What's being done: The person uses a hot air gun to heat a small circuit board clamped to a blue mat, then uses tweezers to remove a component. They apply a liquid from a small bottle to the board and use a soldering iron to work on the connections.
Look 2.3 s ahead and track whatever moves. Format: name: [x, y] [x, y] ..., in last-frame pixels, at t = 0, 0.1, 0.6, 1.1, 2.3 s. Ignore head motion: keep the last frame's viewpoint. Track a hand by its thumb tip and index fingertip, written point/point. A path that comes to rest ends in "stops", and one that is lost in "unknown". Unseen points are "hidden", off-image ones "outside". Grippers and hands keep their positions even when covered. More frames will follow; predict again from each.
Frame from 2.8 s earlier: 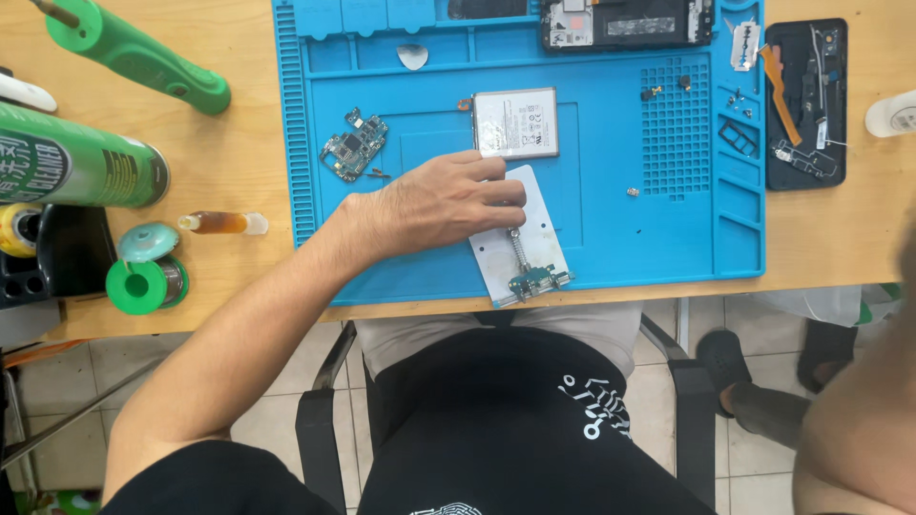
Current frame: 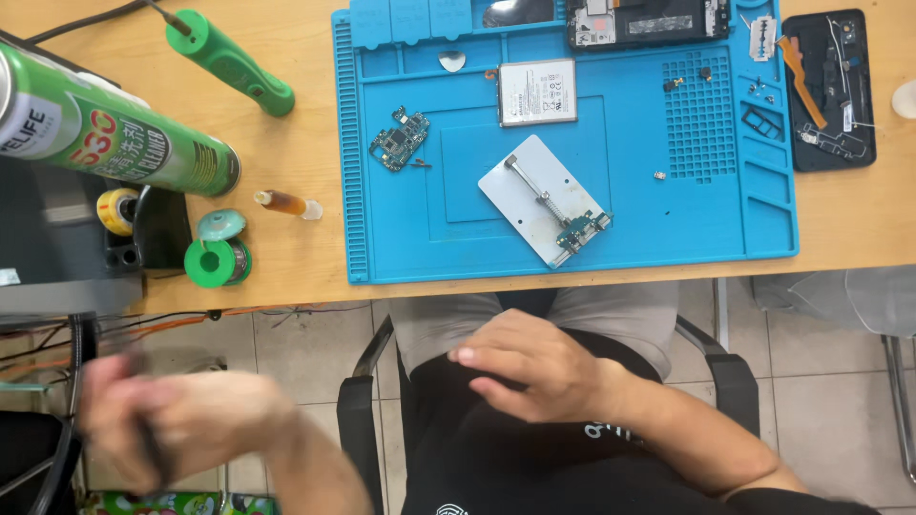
black corded soldering iron: [139, 422] [373, 322] [859, 255] [901, 382] [632, 236]
small round teal tin: [220, 225] [220, 225] [220, 225] [220, 225] [535, 296]
left hand: [248, 409]/[225, 384] [371, 389]/[350, 370] [525, 397]/[470, 302] [375, 424]/[392, 388] [528, 282]/[522, 287]
right hand: [482, 372]/[476, 349] [466, 382]/[464, 353] [803, 316]/[797, 291] outside/[891, 242] [561, 305]/[561, 284]

